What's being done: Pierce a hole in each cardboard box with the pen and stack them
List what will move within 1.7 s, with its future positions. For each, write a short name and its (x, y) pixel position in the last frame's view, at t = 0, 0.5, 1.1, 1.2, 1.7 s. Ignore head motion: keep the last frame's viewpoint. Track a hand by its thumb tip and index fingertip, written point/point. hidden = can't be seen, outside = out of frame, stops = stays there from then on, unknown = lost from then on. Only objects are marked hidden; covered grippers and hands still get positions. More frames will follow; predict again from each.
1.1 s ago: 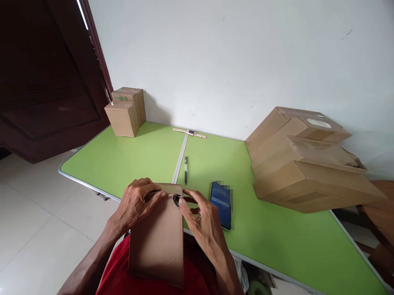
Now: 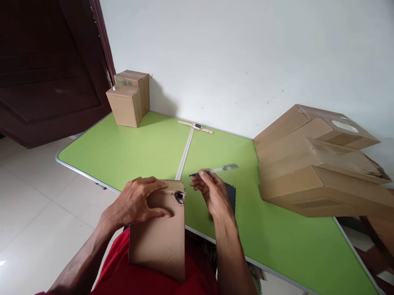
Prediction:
black and grey pen: (213, 170) (217, 213) (236, 191) (213, 170) (190, 167)
left hand: (168, 214)/(168, 187) (171, 214)/(167, 185) (172, 212)/(167, 186) (171, 211)/(167, 186) (152, 191)/(152, 172)
right hand: (196, 172)/(196, 177) (187, 200)/(184, 198) (203, 184)/(200, 190) (195, 176)/(193, 184) (188, 177)/(190, 181)

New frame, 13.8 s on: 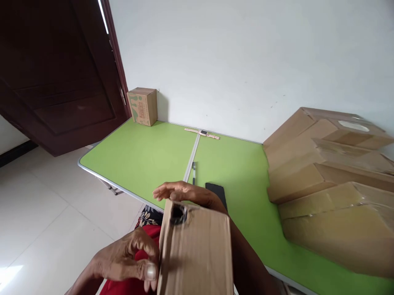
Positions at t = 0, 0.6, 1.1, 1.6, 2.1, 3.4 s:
cardboard box with brown tape and torn corner: (196, 250) (188, 249) (185, 251) (189, 247) (190, 250) (193, 248)
black and grey pen: (194, 173) (194, 173) (194, 173) (194, 174) (243, 198) (196, 170)
left hand: (156, 270)/(149, 293) (173, 226)/(186, 213) (174, 227)/(191, 220) (174, 264)/(186, 213) (177, 266)/(185, 211) (176, 268)/(184, 211)
right hand: (169, 196)/(154, 195) (183, 223)/(184, 208) (188, 228)/(187, 230) (190, 180)/(191, 179) (225, 196)/(224, 197) (190, 170)/(193, 175)

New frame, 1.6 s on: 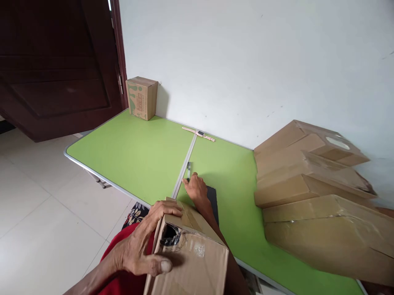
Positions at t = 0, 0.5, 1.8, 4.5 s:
cardboard box with brown tape and torn corner: (188, 254) (189, 257) (191, 255) (188, 273)
black and grey pen: (188, 173) (248, 207) (191, 169) (188, 169)
black smartphone: (212, 205) (212, 205) (212, 205) (289, 260)
left hand: (172, 273)/(184, 217) (175, 276)/(183, 214) (174, 277)/(182, 213) (160, 272)/(175, 209)
right hand: (184, 179)/(185, 178) (228, 203)/(225, 203) (185, 169)/(188, 174) (318, 253)/(249, 233)

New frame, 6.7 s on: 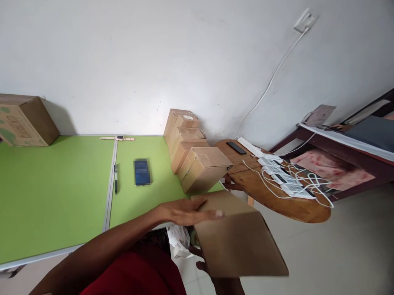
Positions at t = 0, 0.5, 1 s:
cardboard box with brown tape and torn corner: (237, 234) (225, 190) hidden
left hand: (225, 213)/(212, 202) (186, 182)/(187, 196) (66, 178)/(74, 180)

